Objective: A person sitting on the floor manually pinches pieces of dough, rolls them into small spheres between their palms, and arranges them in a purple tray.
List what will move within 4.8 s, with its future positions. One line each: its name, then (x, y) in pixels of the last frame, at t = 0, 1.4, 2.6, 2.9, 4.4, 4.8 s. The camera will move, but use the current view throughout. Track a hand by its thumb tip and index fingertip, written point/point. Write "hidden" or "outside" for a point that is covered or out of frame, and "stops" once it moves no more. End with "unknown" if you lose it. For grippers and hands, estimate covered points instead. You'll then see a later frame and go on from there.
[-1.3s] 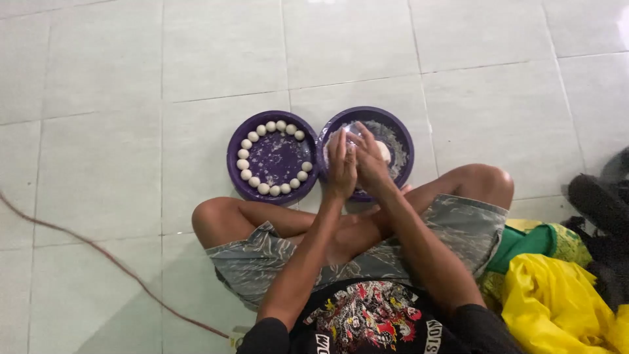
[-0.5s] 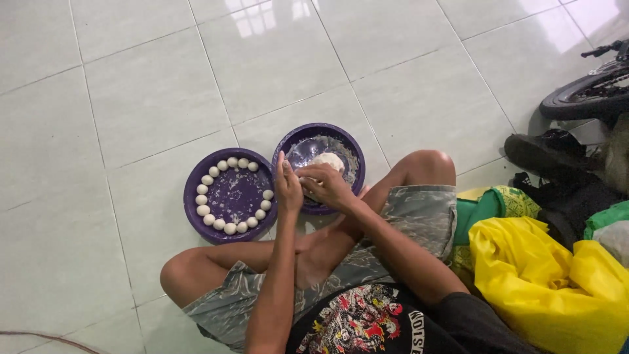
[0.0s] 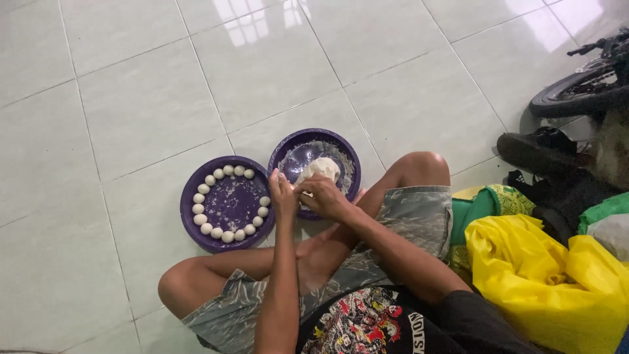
left hand: (281, 175)/(278, 169) (292, 184)/(286, 166) (290, 178)/(282, 162) (285, 176)/(259, 163) (267, 191)/(256, 158) (270, 202)/(260, 162)
right hand: (299, 196)/(296, 196) (296, 196)/(296, 179) (288, 168)/(283, 163) (280, 182)/(275, 173) (288, 163)/(279, 143) (271, 187)/(260, 168)

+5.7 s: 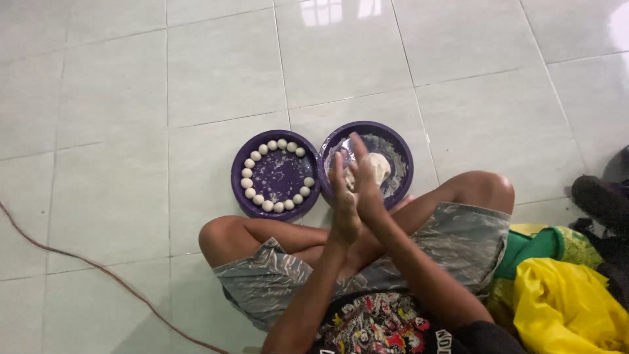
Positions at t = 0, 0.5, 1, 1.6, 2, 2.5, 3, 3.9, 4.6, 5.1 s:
small white dough ball: hidden hidden (350, 194) (343, 180) (345, 192) (339, 185) (352, 186) hidden hidden (341, 191)
left hand: (348, 197)/(338, 155) (325, 183)/(325, 143) (343, 183)/(335, 149) (333, 192)/(331, 154) (333, 193)/(335, 144) (327, 178)/(318, 146) (352, 193)/(342, 158) (331, 185)/(320, 149) (331, 182)/(320, 146) (323, 162)/(314, 127)
right hand: (356, 163)/(344, 143) (359, 151)/(353, 133) (365, 150)/(351, 126) (365, 137)/(343, 116) (354, 156)/(336, 134) (344, 174)/(332, 152) (362, 151)/(351, 135) (345, 150)/(331, 156) (355, 157)/(343, 136) (354, 156)/(336, 137)

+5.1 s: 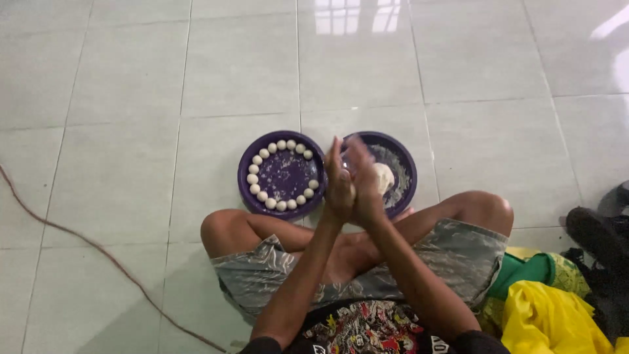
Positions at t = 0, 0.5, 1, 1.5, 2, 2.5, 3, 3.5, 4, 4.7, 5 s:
small white dough ball: (352, 191) (353, 193) (354, 196) hidden hidden hidden hidden hidden (340, 198) hidden hidden
left hand: (339, 160)/(333, 126) (346, 183)/(340, 143) (345, 177)/(338, 151) (354, 177)/(341, 149) (341, 185)/(337, 156) (343, 177)/(342, 149) (339, 177)/(334, 152) (350, 189)/(349, 160) (324, 183)/(322, 149) (326, 182)/(323, 149) (333, 189)/(329, 151)
right hand: (369, 158)/(352, 139) (364, 154)/(353, 132) (364, 156)/(351, 138) (355, 173)/(340, 154) (351, 160)/(344, 154) (371, 166)/(361, 155) (353, 182)/(343, 164) (355, 195)/(347, 176) (347, 189)/(342, 174) (339, 191)/(344, 168) (340, 180)/(337, 162)

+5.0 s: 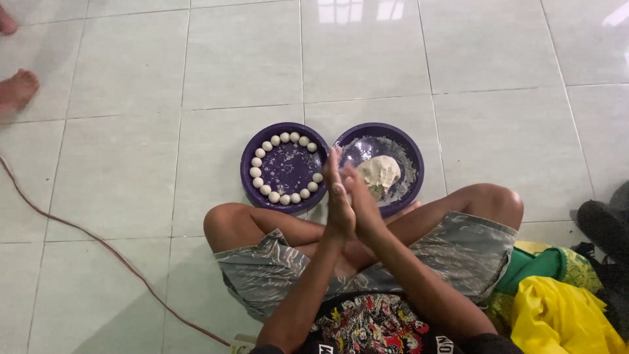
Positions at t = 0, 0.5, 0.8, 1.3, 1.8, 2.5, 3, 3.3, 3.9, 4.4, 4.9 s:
left hand: (337, 186)/(334, 148) (325, 183)/(319, 151) (326, 182)/(321, 151) (333, 180)/(329, 151) (322, 176)/(322, 148) (301, 160)/(300, 158) (306, 159)/(307, 151) (305, 157)/(302, 143) (341, 178)/(346, 166) (362, 192)/(356, 170) (361, 194)/(354, 171)
right hand: (344, 177)/(342, 159) (351, 170)/(344, 151) (354, 172)/(345, 153) (337, 171)/(325, 169) (334, 183)/(324, 176) (316, 169)/(328, 161) (319, 171)/(326, 163) (322, 181)/(323, 168) (356, 187)/(354, 182) (363, 180)/(359, 175) (368, 163)/(368, 160)

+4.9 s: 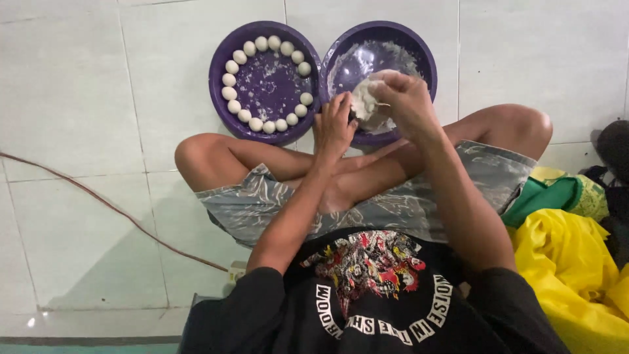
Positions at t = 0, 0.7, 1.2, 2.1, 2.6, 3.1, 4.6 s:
small white dough ball: (375, 89) (360, 101) (373, 98) hidden hidden hidden (354, 112)
left hand: (357, 121)/(350, 92) (349, 107)/(354, 95) (355, 112)/(360, 101) (360, 117)/(354, 99) (306, 79)/(322, 89) (302, 75)/(324, 109) (334, 87)/(336, 52)
right hand: (369, 87)/(369, 82) (356, 104)/(360, 90) (378, 90)/(383, 78) (409, 58)/(399, 100) (387, 71)/(369, 67) (400, 69)/(370, 67) (390, 54)/(360, 33)

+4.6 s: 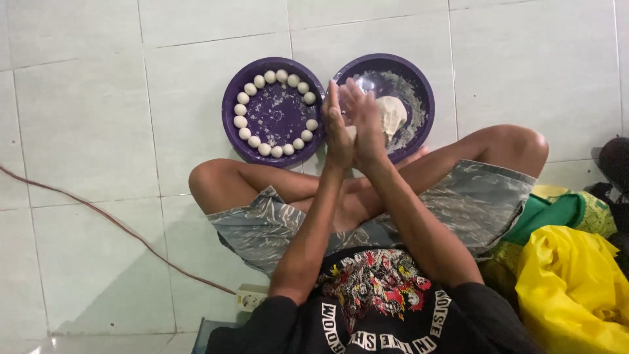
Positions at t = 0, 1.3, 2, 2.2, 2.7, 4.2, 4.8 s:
left hand: (332, 112)/(333, 82) (334, 125)/(325, 76) (331, 131)/(322, 75) (347, 137)/(335, 90) (346, 130)/(336, 87) (366, 137)/(342, 96) (350, 140)/(329, 91)
right hand: (380, 81)/(354, 65) (352, 114)/(352, 83) (355, 120)/(335, 89) (366, 107)/(346, 79) (359, 132)/(341, 107) (369, 117)/(355, 87) (363, 124)/(346, 92)

